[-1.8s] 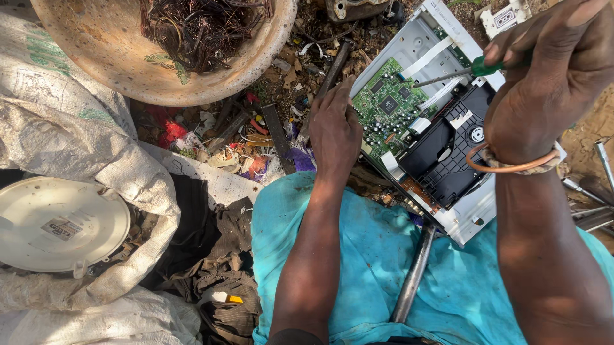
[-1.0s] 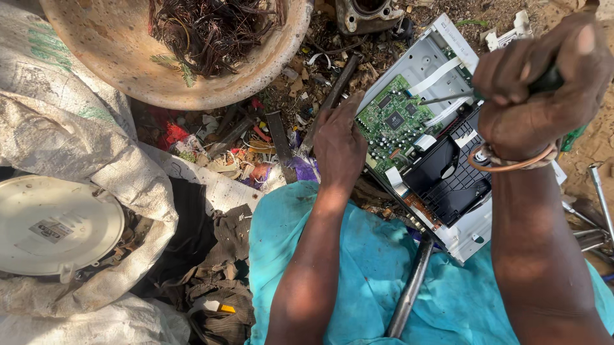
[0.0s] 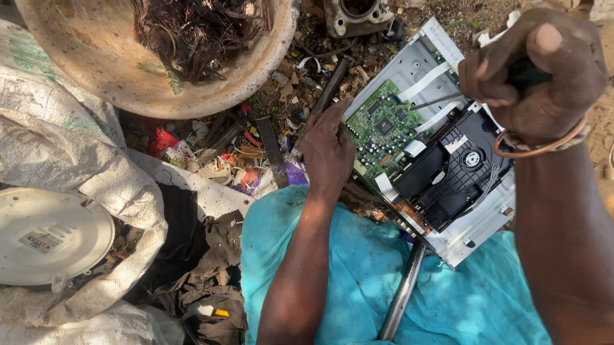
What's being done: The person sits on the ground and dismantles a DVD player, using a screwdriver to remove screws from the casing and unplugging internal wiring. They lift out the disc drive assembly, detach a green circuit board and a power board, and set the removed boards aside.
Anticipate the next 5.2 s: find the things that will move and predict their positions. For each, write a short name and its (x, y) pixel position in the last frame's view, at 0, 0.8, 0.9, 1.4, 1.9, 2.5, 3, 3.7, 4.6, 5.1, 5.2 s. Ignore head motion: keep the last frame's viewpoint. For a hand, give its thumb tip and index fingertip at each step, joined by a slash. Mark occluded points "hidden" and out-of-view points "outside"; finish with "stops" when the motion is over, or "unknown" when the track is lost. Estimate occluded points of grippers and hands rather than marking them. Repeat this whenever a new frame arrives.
long green-handled screwdriver: (487, 86) (482, 92) (495, 89) (471, 98) (478, 94) (477, 97) (473, 90) (482, 94) (506, 183) (490, 183) (490, 181)
left hand: (340, 124)/(348, 100) (349, 112)/(347, 93) (351, 113)/(350, 93) (427, 113)/(441, 77) (427, 107)/(440, 95) (429, 112)/(440, 97) (428, 113)/(431, 96) (396, 114)/(410, 108) (346, 55)/(348, 57) (356, 65)/(356, 65) (357, 66)/(357, 65)
right hand: (537, 50)/(496, 86) (480, 105)/(501, 65) (452, 91)/(478, 71) (442, 96)/(458, 74) (494, 88)/(530, 82) (485, 118)/(479, 65) (436, 97)/(456, 95) (425, 114)/(444, 98) (456, 167)/(464, 170) (443, 169)/(456, 169) (445, 168)/(458, 167)

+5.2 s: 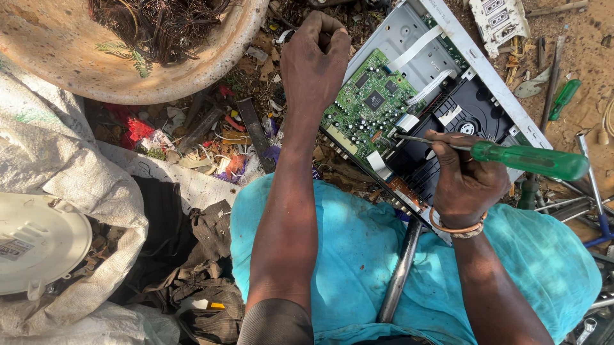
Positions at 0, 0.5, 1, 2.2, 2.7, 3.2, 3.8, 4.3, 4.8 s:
long green-handled screwdriver: (485, 151) (480, 150) (466, 141) (466, 139) (465, 119) (471, 133) (553, 150) (439, 100) (451, 80)
left hand: (340, 36)/(340, 36) (364, 59)/(351, 61) (365, 60)/(352, 59) (428, 140)/(444, 130) (427, 143)/(418, 118) (403, 113)/(392, 104) (404, 123)/(397, 120) (322, 83)/(304, 90) (371, 86)/(374, 73)
right hand: (437, 142)/(451, 139) (536, 175)/(523, 161) (490, 140)/(500, 125) (480, 168)/(467, 132) (435, 141)/(460, 100) (419, 135)/(442, 124) (477, 137)/(491, 137) (380, 100)/(385, 93) (399, 84)/(401, 84)

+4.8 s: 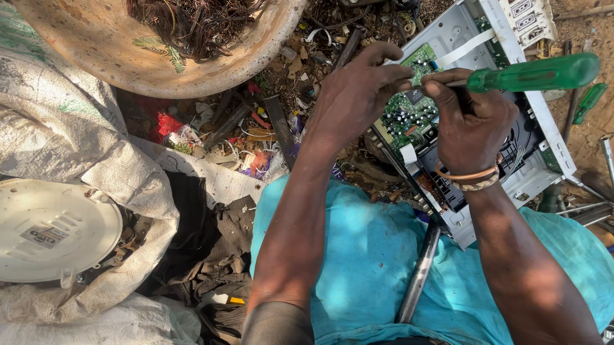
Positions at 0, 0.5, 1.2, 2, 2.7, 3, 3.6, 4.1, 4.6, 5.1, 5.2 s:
long green-handled screwdriver: (485, 80) (475, 74) (459, 83) (455, 66) (444, 61) (442, 60) (513, 60) (612, 209) (590, 208) (595, 173) (578, 165)
left hand: (402, 85)/(405, 72) (399, 90)/(412, 76) (410, 97)/(413, 82) (413, 90)/(425, 70) (412, 86)/(412, 70) (411, 91)/(414, 67) (385, 81)/(388, 79) (254, 42)/(269, 58) outside (371, 76)/(342, 66) (384, 79)/(355, 65)
right hand: (430, 83)/(432, 83) (423, 82)/(429, 81) (499, 37)/(459, 29) (470, 102)/(448, 57) (408, 75)/(423, 67) (404, 75)/(415, 64) (459, 69)/(469, 55) (563, 208)/(579, 201) (544, 212)/(555, 205) (575, 169)/(575, 178) (559, 169)/(560, 176)

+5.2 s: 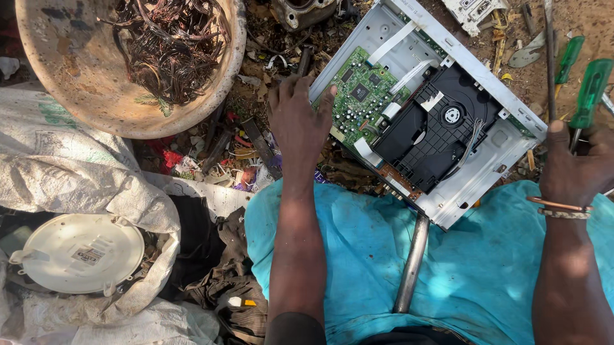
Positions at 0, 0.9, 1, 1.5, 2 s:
silver DVD player with open casing: (425, 109) (454, 90) (458, 90) (440, 77) (393, 76)
left hand: (334, 84)/(309, 77) (329, 90)/(325, 87) (339, 93)/(333, 88) (317, 84)/(317, 85) (300, 110)/(300, 128)
right hand: (557, 132)/(563, 139) (570, 93)/(560, 105) (568, 73)/(559, 88) (545, 10)/(539, 36) (593, 100)/(556, 132)

